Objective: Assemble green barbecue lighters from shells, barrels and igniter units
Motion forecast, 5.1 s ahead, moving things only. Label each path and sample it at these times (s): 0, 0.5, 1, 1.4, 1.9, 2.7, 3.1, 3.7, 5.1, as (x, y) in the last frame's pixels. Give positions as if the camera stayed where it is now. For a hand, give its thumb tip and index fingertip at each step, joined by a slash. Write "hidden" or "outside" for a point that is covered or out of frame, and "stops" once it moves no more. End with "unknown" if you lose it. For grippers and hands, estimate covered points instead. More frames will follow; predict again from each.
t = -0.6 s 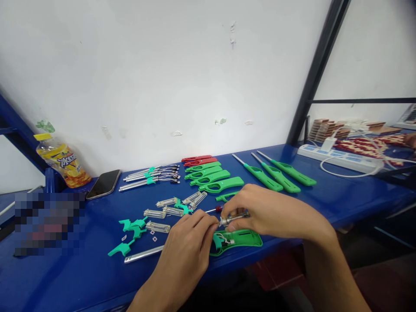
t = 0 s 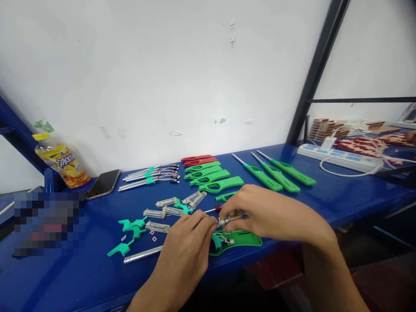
clear lighter fuel tank: (232, 219) (234, 219) (233, 219) (237, 227) (236, 230) (238, 222) (238, 227) (237, 232) (231, 231)
left hand: (210, 225)/(219, 230) (212, 224)/(220, 225) (189, 228)/(200, 227) (182, 235)/(192, 240) (186, 237)/(196, 240) (187, 236)/(196, 242) (191, 234)/(194, 245) (188, 235)/(201, 234) (179, 235)/(202, 233)
right hand: (224, 231)/(230, 233) (226, 230)/(224, 228) (225, 227)/(226, 228) (235, 242)/(237, 235) (236, 247)/(237, 241) (234, 234)/(239, 226) (237, 236)/(236, 231) (240, 238)/(239, 236) (233, 227)/(224, 233)

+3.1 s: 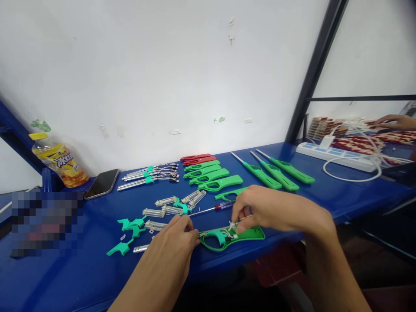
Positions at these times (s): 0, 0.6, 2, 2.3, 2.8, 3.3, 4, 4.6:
green lighter cover shell: (235, 192) (235, 192) (235, 192) (235, 192) (235, 192) (240, 194) (247, 192) (217, 235)
left hand: (191, 232)/(194, 244) (188, 233)/(201, 233) (179, 234)/(202, 232) (178, 236)/(203, 232) (179, 235)/(202, 233) (180, 235)/(201, 233) (176, 221)/(189, 214) (183, 231)/(194, 230)
right hand: (236, 234)/(235, 230) (240, 237)/(239, 235) (232, 226)/(224, 232) (237, 226)/(219, 230) (238, 226)/(219, 233) (249, 196)/(240, 186) (255, 195)/(250, 189) (232, 237)/(223, 226)

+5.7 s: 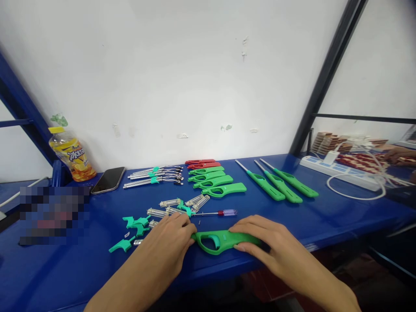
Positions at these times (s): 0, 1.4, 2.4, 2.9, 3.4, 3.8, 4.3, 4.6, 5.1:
green lighter body with metal barrel: (216, 244) (217, 244) (218, 244) (219, 243) (224, 218) (223, 218) (221, 218) (220, 216) (231, 226)
green lighter cover shell: (226, 239) (228, 239) (228, 239) (228, 238) (233, 212) (236, 213) (237, 219) (235, 215) (246, 219)
left hand: (188, 234)/(194, 243) (190, 231)/(191, 243) (179, 235)/(192, 242) (183, 236)/(193, 242) (191, 216)/(195, 192) (183, 211)/(199, 205) (174, 210)/(195, 204) (172, 209)/(195, 204) (199, 226)/(199, 238)
right hand: (236, 245)/(228, 237) (235, 248)/(232, 239) (239, 244)/(234, 235) (243, 257)/(242, 243) (235, 221)/(244, 229) (229, 219)/(251, 231) (225, 213)/(252, 230) (221, 199)/(232, 230) (238, 223)/(253, 235)

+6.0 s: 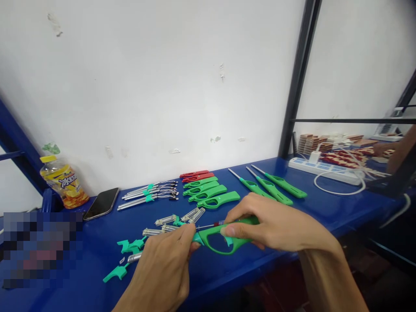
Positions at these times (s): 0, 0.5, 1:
green lighter body with metal barrel: (224, 239) (216, 230) (216, 237)
green lighter cover shell: (236, 234) (227, 228) (230, 229)
left hand: (188, 241)/(193, 257) (183, 231)/(190, 239) (200, 241)/(209, 224)
right hand: (218, 234)/(253, 244) (212, 227)/(237, 235) (215, 197)/(210, 218)

